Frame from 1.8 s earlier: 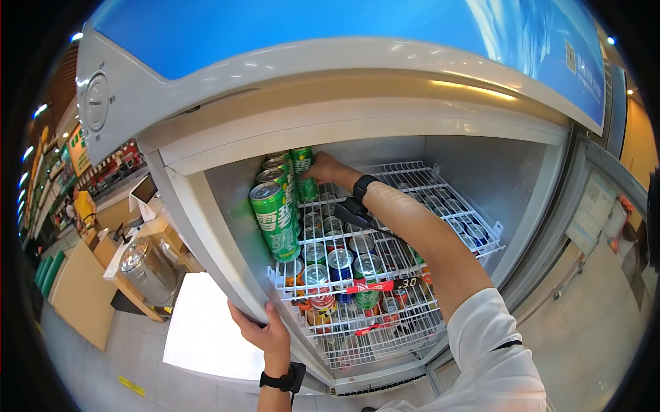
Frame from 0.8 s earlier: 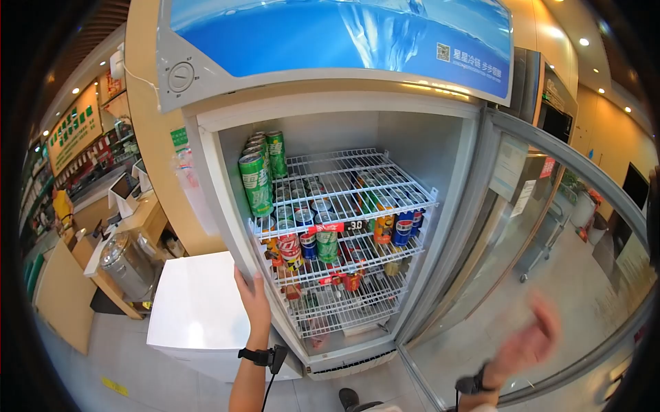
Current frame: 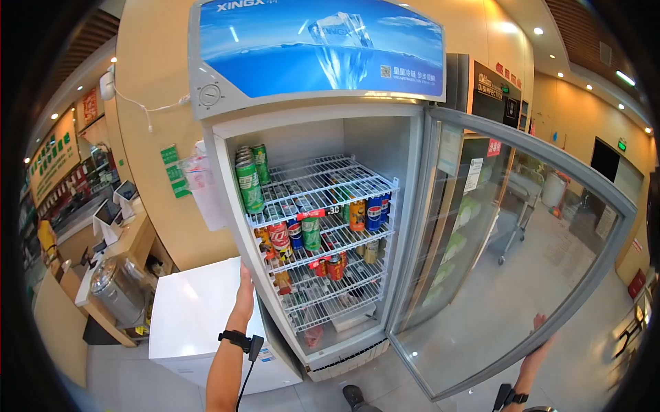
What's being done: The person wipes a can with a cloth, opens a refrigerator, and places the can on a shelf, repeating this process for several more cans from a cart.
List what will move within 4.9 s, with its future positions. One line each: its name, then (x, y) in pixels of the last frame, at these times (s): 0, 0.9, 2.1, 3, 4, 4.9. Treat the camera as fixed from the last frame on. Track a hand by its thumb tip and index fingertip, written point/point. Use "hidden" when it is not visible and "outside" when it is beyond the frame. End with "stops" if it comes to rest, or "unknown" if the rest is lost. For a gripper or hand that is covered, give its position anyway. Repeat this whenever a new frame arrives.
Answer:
glass refrigerator door: (500, 247) (345, 232) hidden hidden hidden hidden
left hand: (245, 267)/(249, 255) (224, 270)/(249, 264) outside outside outside unknown
right hand: (555, 333)/(547, 317) (259, 313)/(272, 284) outside outside unknown

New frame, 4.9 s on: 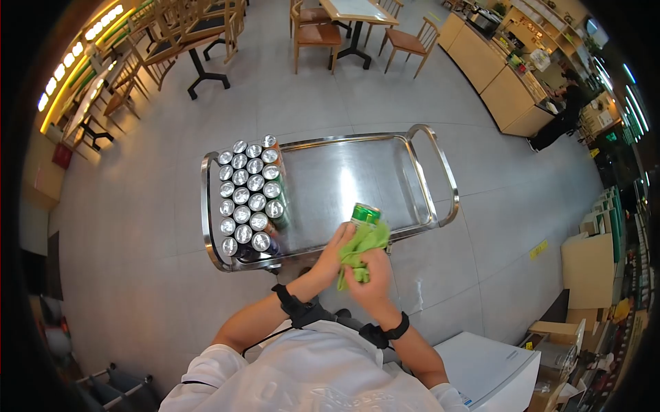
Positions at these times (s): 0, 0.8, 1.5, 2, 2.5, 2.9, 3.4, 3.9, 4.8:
green Sprite can: (360, 232) (428, 334) (463, 371) (475, 365) (468, 373) (468, 355) (467, 366) (451, 365) (446, 366)
green cleaning cloth: (363, 247) (395, 317) (420, 329) (435, 323) (453, 305) (412, 328) (410, 327) (424, 310) (415, 323)
left hand: (348, 225)/(364, 231) (395, 303)/(405, 293) (431, 335)/(449, 328) (444, 333)/(456, 320) (443, 341)/(450, 327) (431, 329)/(446, 317) (427, 332)/(447, 321) (422, 329)/(435, 313) (412, 336)/(416, 316)
right hand: (348, 265)/(358, 257) (392, 363)/(406, 345) (426, 380)/(440, 359) (450, 362)/(456, 345) (481, 340)/(473, 326) (434, 367)/(456, 340) (441, 367)/(441, 349) (460, 350)/(455, 332) (442, 345)/(450, 337)

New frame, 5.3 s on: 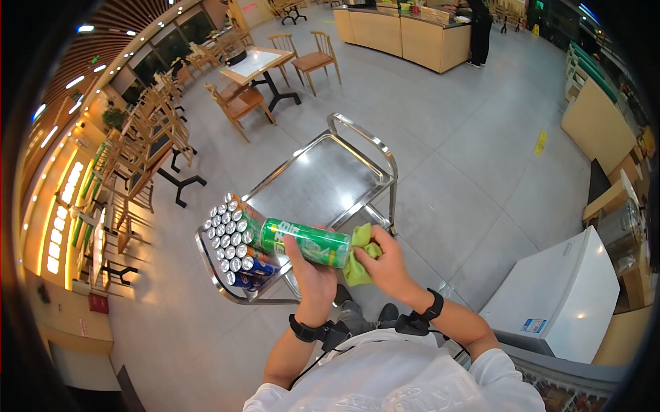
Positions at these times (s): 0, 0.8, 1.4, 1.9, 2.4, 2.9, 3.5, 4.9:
glass refrigerator door: (567, 393) (567, 393) (567, 393) (567, 393) (567, 393) outside hidden outside
green Sprite can: (305, 243) (337, 280) (318, 262) (273, 231) (288, 215) (396, 229) (494, 246) (547, 228)
green cleaning cloth: (361, 254) (336, 262) (316, 244) (317, 204) (306, 210) (306, 210) hidden hidden
left hand: (285, 238)/(306, 228) (365, 290)/(354, 252) (333, 271)/(327, 246) (283, 236)/(272, 225) (286, 213)/(295, 205) (395, 216)/(404, 215) (504, 237)/(506, 238) (555, 221)/(552, 244)
right hand: (353, 251)/(357, 240) (343, 262)/(325, 241) (316, 233)/(305, 227) (313, 177)/(303, 188) (347, 226)/(350, 220) (520, 335)/(523, 337) (544, 352)/(545, 354) (383, 335)/(385, 340)

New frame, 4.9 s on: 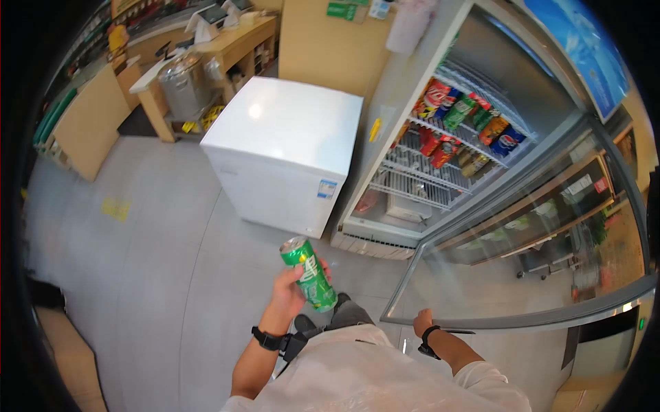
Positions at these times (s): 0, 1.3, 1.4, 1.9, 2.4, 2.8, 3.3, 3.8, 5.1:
glass refrigerator door: (526, 252) (583, 177) (583, 177) (583, 177) (583, 177) (583, 177) (565, 256) (565, 253) (488, 99)
green Sprite can: (308, 274) (478, 55) (469, 50) (449, 42) (451, 42) (450, 41) (450, 41) (450, 41) hidden
left hand: (299, 267)/(315, 254) (436, 74)/(421, 56) (434, 73)/(419, 57) (432, 75)/(415, 59) (430, 77)/(414, 60) (430, 89)/(414, 74) (424, 94)/(412, 83) (416, 84)/(413, 81) (389, 97)/(397, 102)
right hand: (417, 325)/(417, 319) (478, 54)/(475, 58) (466, 50)/(467, 55) (446, 42)/(449, 45) (453, 42)/(457, 46) (544, 101)/(544, 91) (573, 346)/(572, 345) (548, 342)/(550, 332) (413, 94)/(437, 82)

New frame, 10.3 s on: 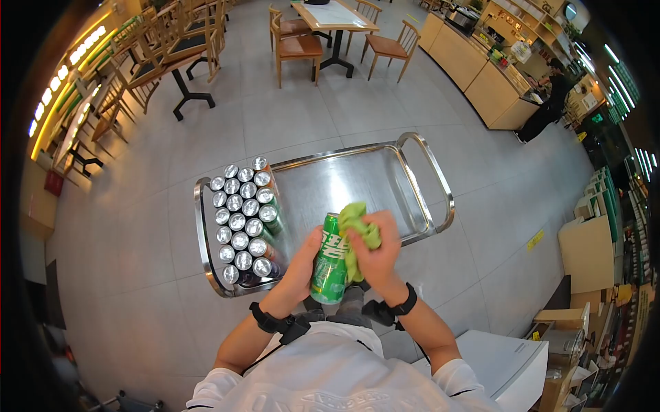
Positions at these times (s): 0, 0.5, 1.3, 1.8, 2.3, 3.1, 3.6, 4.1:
green cleaning cloth: (358, 235) (343, 264) (352, 237) (354, 250) (346, 288) (348, 293) (367, 251) (390, 241)
green Sprite can: (332, 259) (331, 255) (336, 262) (337, 270) (303, 234) (301, 229) (331, 253) (359, 263)
left hand: (313, 230)/(335, 227) (313, 226)/(340, 234) (326, 231)/(350, 237) (331, 231)/(358, 240) (279, 208)/(305, 216) (297, 213)/(299, 205) (352, 266)/(349, 229) (387, 271)/(394, 239)
right hand: (341, 233)/(358, 221) (329, 269)/(339, 257) (351, 226)/(369, 218) (353, 241)/(367, 231) (339, 289)/(342, 274) (336, 268)/(336, 269) (372, 251)/(370, 234) (398, 243)/(390, 227)

